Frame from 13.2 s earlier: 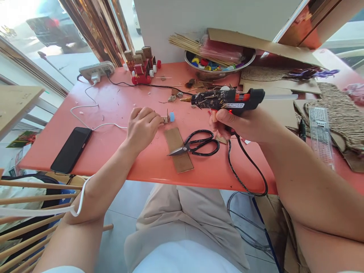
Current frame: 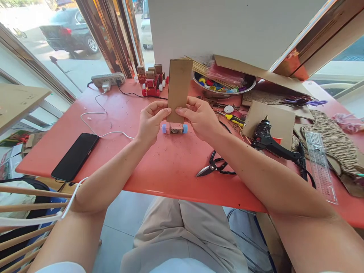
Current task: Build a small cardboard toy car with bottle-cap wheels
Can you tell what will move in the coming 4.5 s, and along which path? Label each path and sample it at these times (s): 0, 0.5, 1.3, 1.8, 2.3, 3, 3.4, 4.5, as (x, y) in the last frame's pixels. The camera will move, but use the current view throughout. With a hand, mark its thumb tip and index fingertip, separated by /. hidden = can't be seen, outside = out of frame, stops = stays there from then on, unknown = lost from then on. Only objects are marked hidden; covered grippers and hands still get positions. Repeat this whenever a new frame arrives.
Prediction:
cardboard strip with red back: (179, 90) (175, 92) (177, 116) (182, 128) (184, 130) (185, 133) (182, 134) (188, 98)
left hand: (171, 109)/(166, 109) (171, 111)/(167, 110) (176, 102)/(173, 115) (187, 116)/(176, 118) (194, 120)/(177, 118) (193, 116)/(174, 126) (188, 112)/(171, 125) (183, 119)/(178, 121)
right hand: (171, 112)/(172, 109) (172, 112)/(173, 111) (180, 114)/(178, 115) (182, 119)/(177, 115) (173, 125)/(184, 121) (174, 120)/(190, 126) (174, 115)/(192, 124) (182, 104)/(183, 112)

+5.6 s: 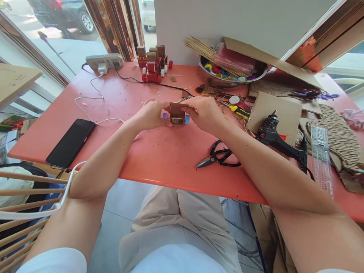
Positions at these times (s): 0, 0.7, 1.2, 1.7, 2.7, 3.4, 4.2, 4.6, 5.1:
cardboard chassis with blue wheels: (176, 119) (177, 119) (177, 119) (169, 117) (177, 113) (175, 112) (175, 114) (175, 115) (175, 119)
cardboard strip with red back: (177, 110) (180, 110) (183, 113) (180, 123) (181, 108) (178, 106) (179, 107) (177, 109) (180, 101)
right hand: (178, 108)/(173, 114) (179, 110)/(180, 117) (182, 115)/(171, 113) (184, 121)/(172, 117) (181, 110)/(177, 109) (179, 105)/(175, 108) (178, 105)/(176, 107) (179, 103)/(175, 108) (177, 99)/(171, 101)

